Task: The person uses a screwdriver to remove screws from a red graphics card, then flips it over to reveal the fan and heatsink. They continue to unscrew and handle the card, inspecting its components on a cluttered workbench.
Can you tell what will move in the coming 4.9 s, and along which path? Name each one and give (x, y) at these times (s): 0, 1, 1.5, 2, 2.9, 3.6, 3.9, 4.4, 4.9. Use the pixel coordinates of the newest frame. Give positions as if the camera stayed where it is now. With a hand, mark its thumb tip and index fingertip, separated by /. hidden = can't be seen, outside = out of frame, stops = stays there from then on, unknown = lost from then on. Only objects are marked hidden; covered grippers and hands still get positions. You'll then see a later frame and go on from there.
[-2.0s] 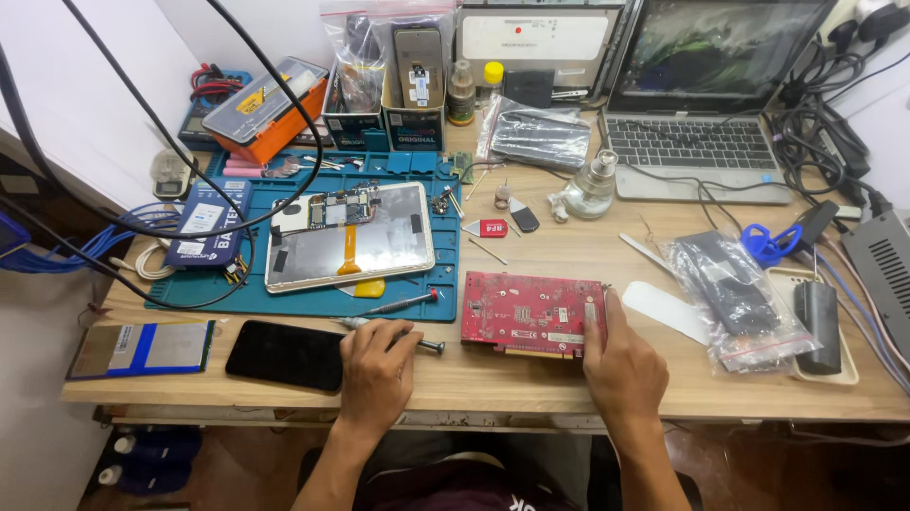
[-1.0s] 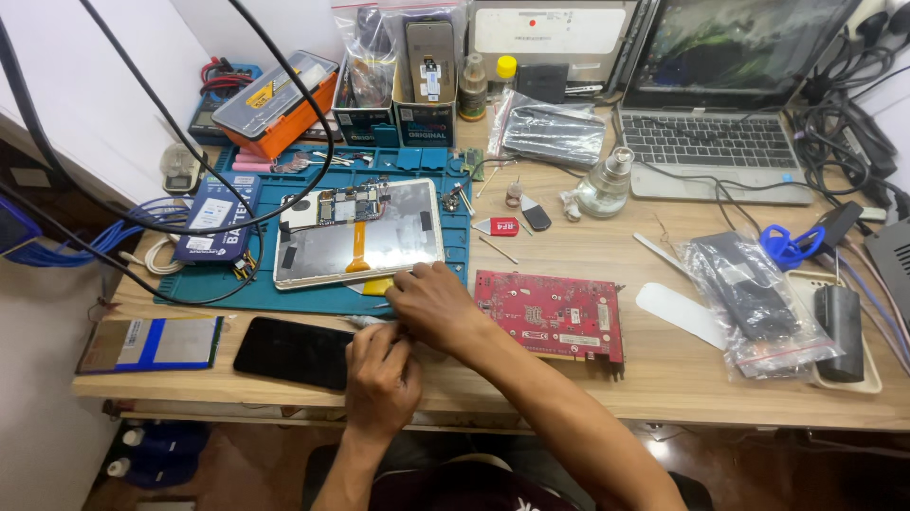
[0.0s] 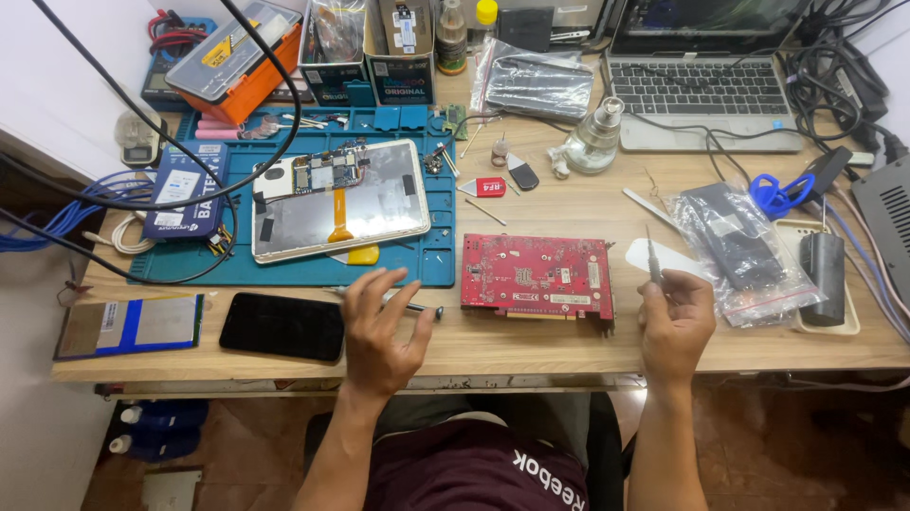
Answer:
red graphics card: (536, 277) (531, 269) (520, 267) (521, 267) (531, 275) (540, 281) stops
precision screwdriver: (653, 261) (583, 250) (515, 238) (515, 237) (494, 229) (491, 221) (491, 226) (493, 235) hidden
left hand: (433, 316)/(423, 292) (489, 321)/(491, 266) (486, 316)/(493, 260) (486, 316)/(494, 260) (484, 315)/(498, 264) (525, 256)/(512, 215) (520, 246)/(511, 222) (521, 245)/(519, 233) (519, 249)/(500, 213)
right hand: (650, 292)/(665, 280) (581, 273)/(590, 259) (535, 250)/(533, 245) (532, 250)/(534, 248) (506, 240)/(507, 239) (504, 233)/(512, 230) (509, 232)/(508, 223) (511, 238)/(512, 226) (497, 239)/(518, 217)

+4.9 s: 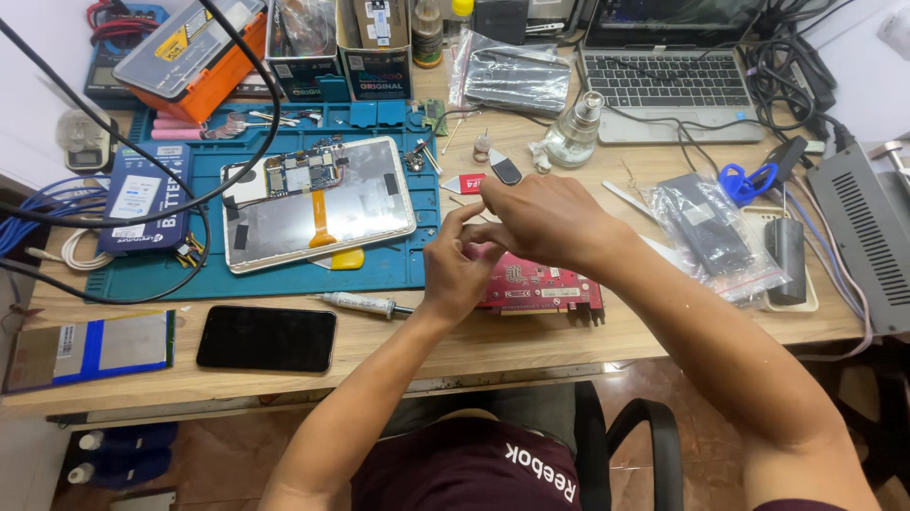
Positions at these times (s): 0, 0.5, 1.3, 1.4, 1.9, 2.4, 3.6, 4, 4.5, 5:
precision screwdriver: hidden hidden hidden hidden hidden hidden (519, 231) (535, 221) (579, 214) (570, 237)
left hand: (507, 250)/(485, 215) (505, 254)/(482, 205) (509, 251)/(484, 220) (509, 249)/(484, 217) (502, 250)/(482, 225) (502, 249)/(486, 213) (480, 262)/(492, 236) (508, 248)/(508, 240) (451, 218)/(455, 217) (453, 217)/(452, 217)
right hand: (485, 243)/(504, 219) (495, 245)/(490, 229) (490, 240)/(497, 228) (491, 242)/(492, 230) (488, 242)/(494, 227) (495, 244)/(486, 229) (528, 240)/(523, 228) (545, 230)/(545, 222) (587, 228)/(583, 218) (577, 248)/(577, 245)

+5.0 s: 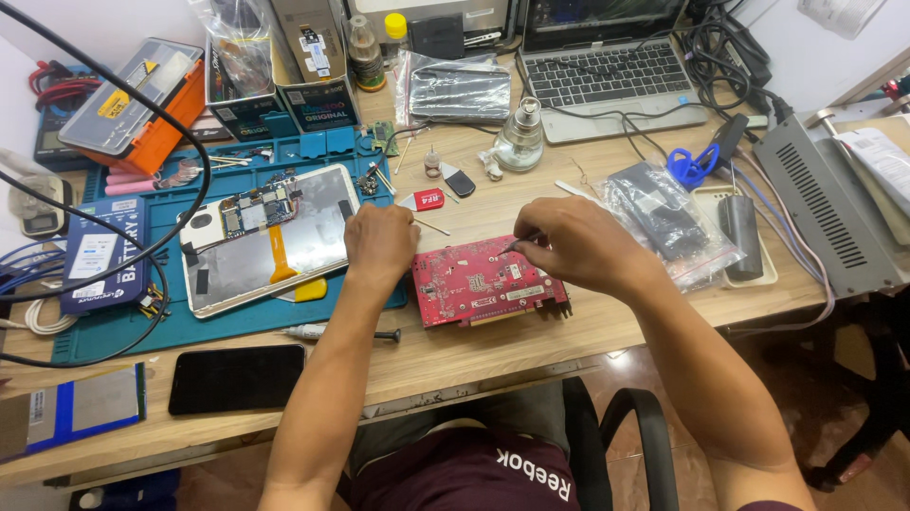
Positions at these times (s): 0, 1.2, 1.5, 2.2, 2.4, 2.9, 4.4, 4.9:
precision screwdriver: (518, 244) hidden hidden hidden hidden hidden hidden (499, 247)
left hand: (412, 235)/(412, 235) (504, 255)/(495, 228) (508, 253)/(487, 225) (510, 253)/(483, 199) (501, 260)/(484, 199) (506, 255)/(479, 203) (501, 262)/(489, 215) (471, 271)/(482, 237)
right hand: (525, 255)/(525, 251) (490, 245)/(498, 239) (499, 251)/(491, 242) (490, 244)/(503, 229) (496, 257)/(491, 236) (484, 244)/(496, 236) (492, 259)/(489, 241) (508, 255)/(494, 246)

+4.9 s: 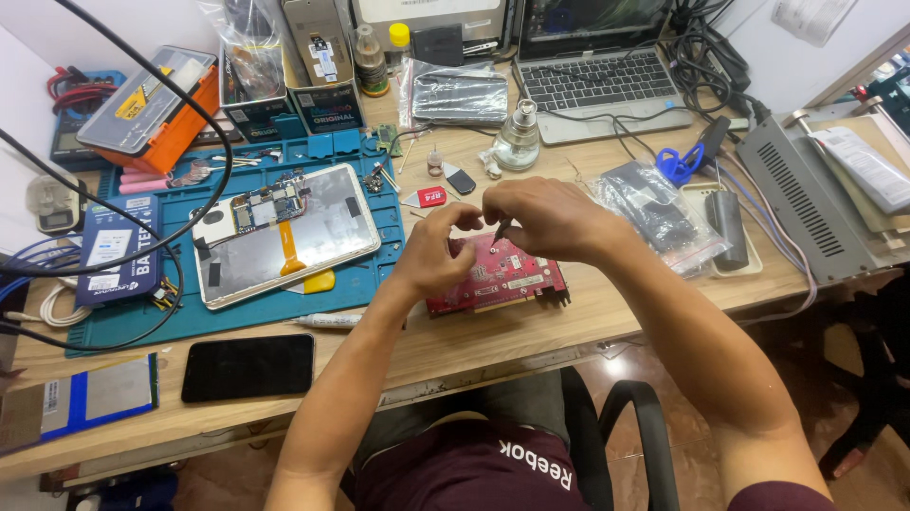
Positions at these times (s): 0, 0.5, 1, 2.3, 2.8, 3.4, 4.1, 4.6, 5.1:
precision screwdriver: (500, 231) (519, 221) (529, 224) (524, 223) (531, 267) (516, 277) hidden hidden hidden
left hand: (474, 257)/(484, 225) (494, 260)/(491, 256) (491, 252)/(477, 247) (411, 235)/(408, 205) (488, 329)/(483, 244) (487, 333)/(482, 245) (506, 293)/(511, 235) (515, 286)/(502, 281) (514, 288)/(497, 288)
right hand: (509, 238)/(496, 231) (529, 231)/(522, 222) (540, 233)/(534, 222) (541, 234)/(536, 225) (532, 275)/(533, 271) (526, 283)/(530, 280) (497, 280)/(496, 276) (495, 283)/(494, 279) (502, 285)/(499, 281)

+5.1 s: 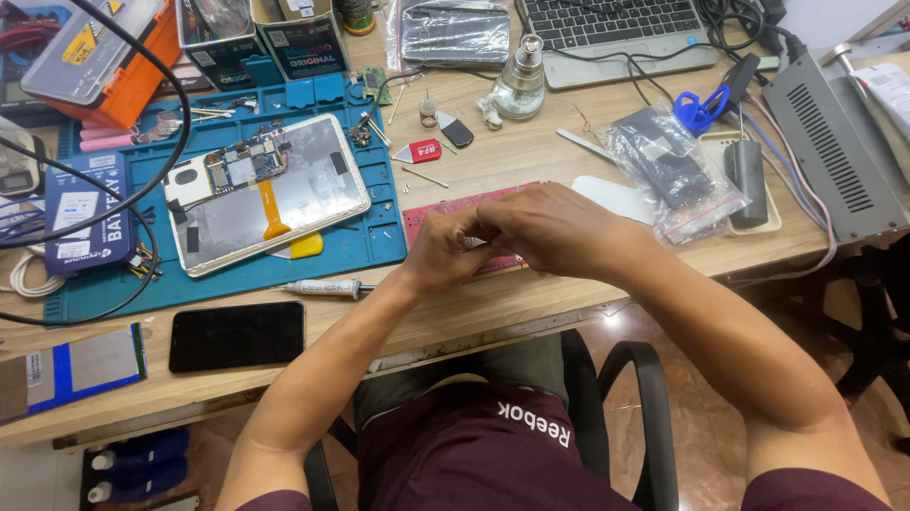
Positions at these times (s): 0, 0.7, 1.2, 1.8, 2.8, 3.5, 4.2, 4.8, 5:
precision screwdriver: hidden hidden hidden hidden (507, 233) (534, 226) (587, 234) (577, 238) (577, 238)
left hand: (514, 251)/(495, 252) (519, 269)/(506, 226) (510, 253)/(509, 206) (506, 256)/(512, 195) (478, 245)/(491, 219) (499, 265)/(497, 259) (389, 190)/(392, 194) (395, 189)/(403, 172) (394, 189)/(403, 168)
right hand: (500, 249)/(498, 244) (502, 241)/(492, 229) (490, 247)/(504, 222) (496, 242)/(502, 213) (507, 250)/(511, 223) (551, 240)/(549, 232) (601, 249)/(607, 237) (593, 253)/(601, 244) (591, 252)/(600, 245)

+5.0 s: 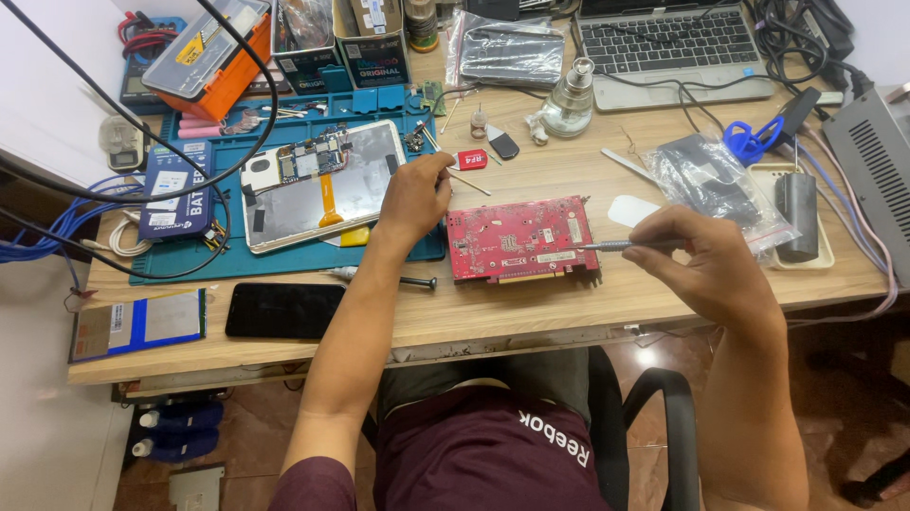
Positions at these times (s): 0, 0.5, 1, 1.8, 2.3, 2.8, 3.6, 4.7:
red graphics card: (519, 240) (519, 240) (519, 240) (497, 234) stops
precision screwdriver: (617, 246) (609, 244) (549, 251) (508, 258) hidden hidden hidden hidden
left hand: (445, 190)/(456, 171) (451, 192)/(452, 166) (440, 196)/(445, 186) (474, 269)/(496, 273) (487, 269)/(498, 248) (505, 257)/(510, 251) (504, 253)/(494, 261) (503, 263)/(481, 213)
right hand: (630, 261)/(639, 254) (623, 260)/(629, 252) (561, 260)/(554, 248) (524, 265)/(517, 261) (499, 258)/(518, 250) (499, 251)/(524, 254) (502, 256)/(509, 253) (485, 256)/(481, 230)

